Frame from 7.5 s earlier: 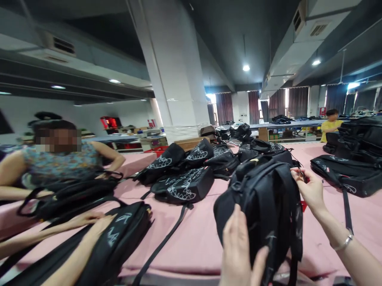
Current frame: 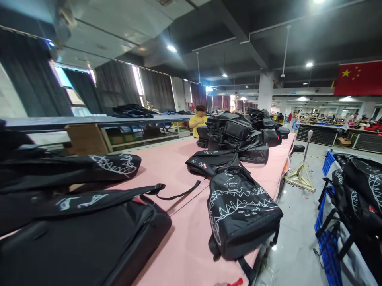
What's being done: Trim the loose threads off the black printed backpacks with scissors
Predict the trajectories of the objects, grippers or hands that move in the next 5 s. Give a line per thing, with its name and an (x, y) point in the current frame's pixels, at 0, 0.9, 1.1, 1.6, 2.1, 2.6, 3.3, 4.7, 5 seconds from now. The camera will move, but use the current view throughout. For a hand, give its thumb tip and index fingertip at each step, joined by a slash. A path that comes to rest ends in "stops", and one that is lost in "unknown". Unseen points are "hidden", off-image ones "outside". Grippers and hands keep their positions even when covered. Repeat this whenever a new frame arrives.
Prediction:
black backpack with printed straps and red corners: (84, 242) outside outside outside outside outside outside outside hidden

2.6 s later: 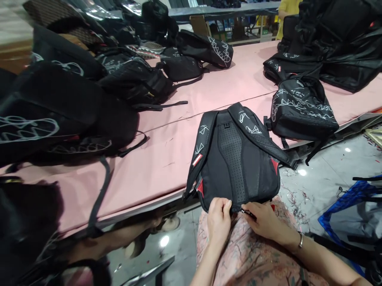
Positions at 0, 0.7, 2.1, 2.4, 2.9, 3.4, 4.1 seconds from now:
black backpack with printed straps and red corners: (236, 160) (237, 160) (222, 158) (211, 161) (212, 163) (208, 166) (208, 167)
small thread scissors with red ribbon: (247, 213) (250, 212) hidden (267, 182) (261, 194) (250, 199) (245, 196)
left hand: (228, 201)/(230, 208) (229, 201)/(230, 208) (210, 199)/(220, 185) (185, 204)/(191, 193) (246, 206)/(243, 194) (239, 206)/(241, 197) (240, 207)/(242, 203)

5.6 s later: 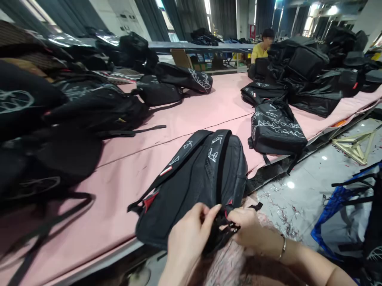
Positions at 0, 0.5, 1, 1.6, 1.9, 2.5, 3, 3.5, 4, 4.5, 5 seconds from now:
small thread scissors with red ribbon: (233, 226) (241, 228) (228, 207) (227, 209) (237, 212) (229, 208) (234, 211) (232, 214) (249, 207) (236, 213) (231, 212)
left hand: (217, 205)/(209, 217) (208, 204)/(212, 208) (212, 205)/(216, 211) (213, 205)/(217, 211) (205, 201)/(211, 206) (222, 221)/(218, 208) (222, 219)/(218, 207) (222, 221)/(218, 209) (220, 219)/(219, 207) stops
right hand: (223, 227)/(229, 229) (238, 232)/(233, 215) (234, 211)/(230, 209) (233, 210)/(228, 211) (229, 219)/(226, 209) (226, 219)/(225, 217) (227, 213)/(223, 212) (224, 215)/(221, 218) (247, 210)/(244, 205) (238, 215)/(234, 211) (236, 212)/(234, 214)

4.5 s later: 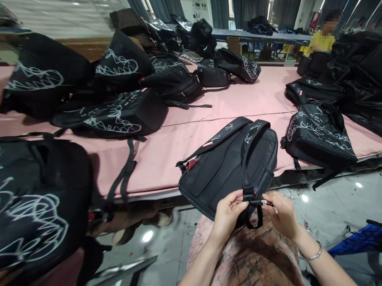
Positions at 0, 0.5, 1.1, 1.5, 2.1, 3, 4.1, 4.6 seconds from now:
black backpack with printed straps and red corners: (230, 167) (230, 166) (232, 165) (234, 166) (234, 166) (237, 167) stops
small thread scissors with red ribbon: (263, 203) (258, 200) (254, 188) (252, 185) (251, 209) (255, 190) (252, 200) (260, 204)
left hand: (249, 203)/(249, 191) (250, 203)/(249, 192) (246, 206)/(241, 196) (243, 197)/(244, 196) (238, 182)/(236, 187) (242, 197)/(245, 189) (243, 196)/(244, 201) (254, 209)/(248, 210)
right hand: (265, 205)/(261, 200) (263, 202)/(260, 202) (244, 189)/(251, 196) (242, 185)/(248, 194) (250, 206)/(243, 204) (247, 193)/(245, 190) (250, 205)/(251, 187) (258, 206)/(254, 194)

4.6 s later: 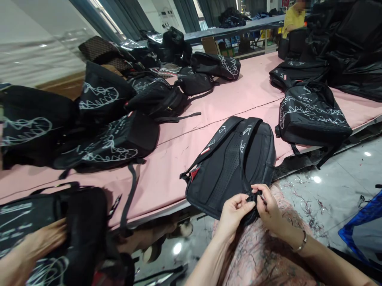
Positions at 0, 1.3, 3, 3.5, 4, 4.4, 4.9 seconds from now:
black backpack with printed straps and red corners: (233, 167) (232, 166) (231, 175) (90, 262) (218, 184) (216, 177) (215, 177)
small thread scissors with red ribbon: (261, 196) (266, 203) (259, 192) (257, 197) (255, 203) (236, 220) (237, 216)
left hand: (255, 203)/(251, 205) (255, 203)/(252, 202) (248, 222)/(248, 199) unknown
right hand: (259, 199)/(253, 188) (267, 206)/(262, 203) (249, 203)/(253, 192) unknown

